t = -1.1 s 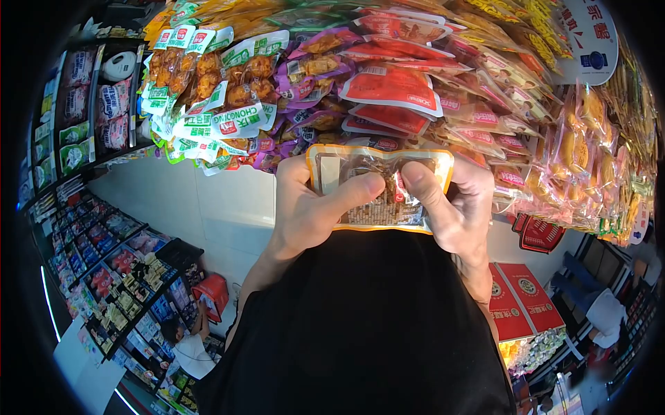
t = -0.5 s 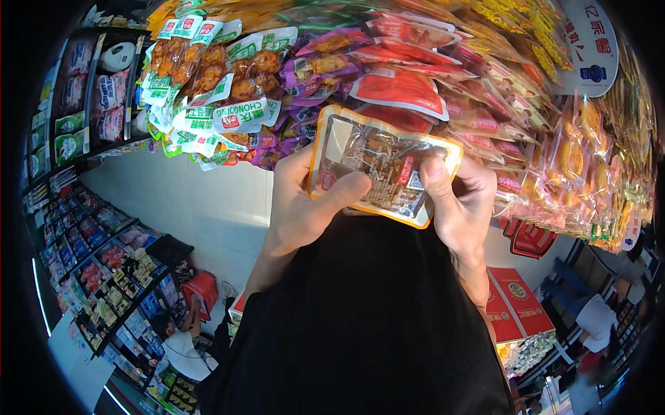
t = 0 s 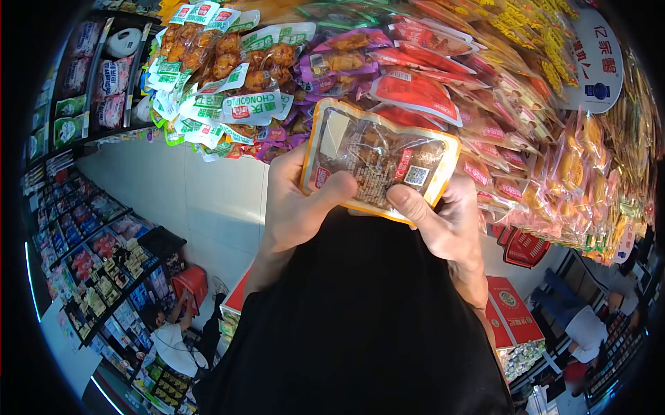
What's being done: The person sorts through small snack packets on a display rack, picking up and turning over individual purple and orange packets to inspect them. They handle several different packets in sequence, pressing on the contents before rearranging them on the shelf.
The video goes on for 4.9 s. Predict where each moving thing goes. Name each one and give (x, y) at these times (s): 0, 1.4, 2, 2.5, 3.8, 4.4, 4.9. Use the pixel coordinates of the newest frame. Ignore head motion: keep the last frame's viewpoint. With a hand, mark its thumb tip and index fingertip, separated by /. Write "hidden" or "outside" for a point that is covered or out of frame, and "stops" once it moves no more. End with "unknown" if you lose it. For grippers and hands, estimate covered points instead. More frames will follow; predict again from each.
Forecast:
clear orange-edged packet of brown snack: (379, 161) (310, 150) (344, 218) (379, 196) (390, 202) stops
left hand: (355, 174)/(356, 149) (300, 183)/(279, 170) (320, 205)/(317, 199) (354, 203)/(365, 193) (350, 188)/(358, 170) (345, 130)/(346, 109) (365, 103)/(365, 72)
right hand: (390, 193)/(381, 181) (461, 160)/(419, 203) (402, 177)/(411, 177) (406, 176)/(410, 173) (484, 309)/(477, 317) (525, 333)/(510, 343) (504, 133)/(513, 115)

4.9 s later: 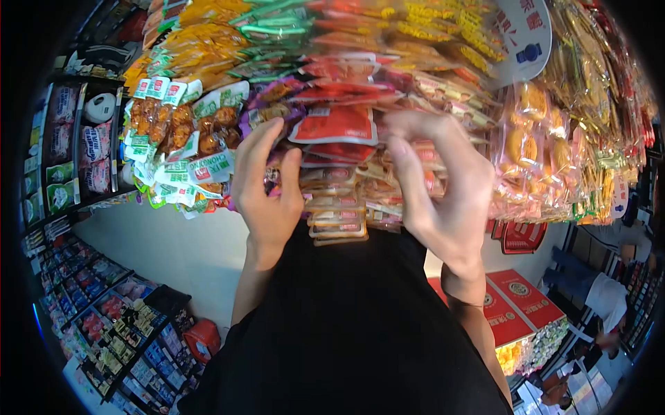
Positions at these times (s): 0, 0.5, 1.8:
left hand: (289, 148)/(279, 122) (383, 116)/(375, 58) (380, 120)/(380, 70)
right hand: (399, 140)/(399, 120) (383, 9)/outside unknown

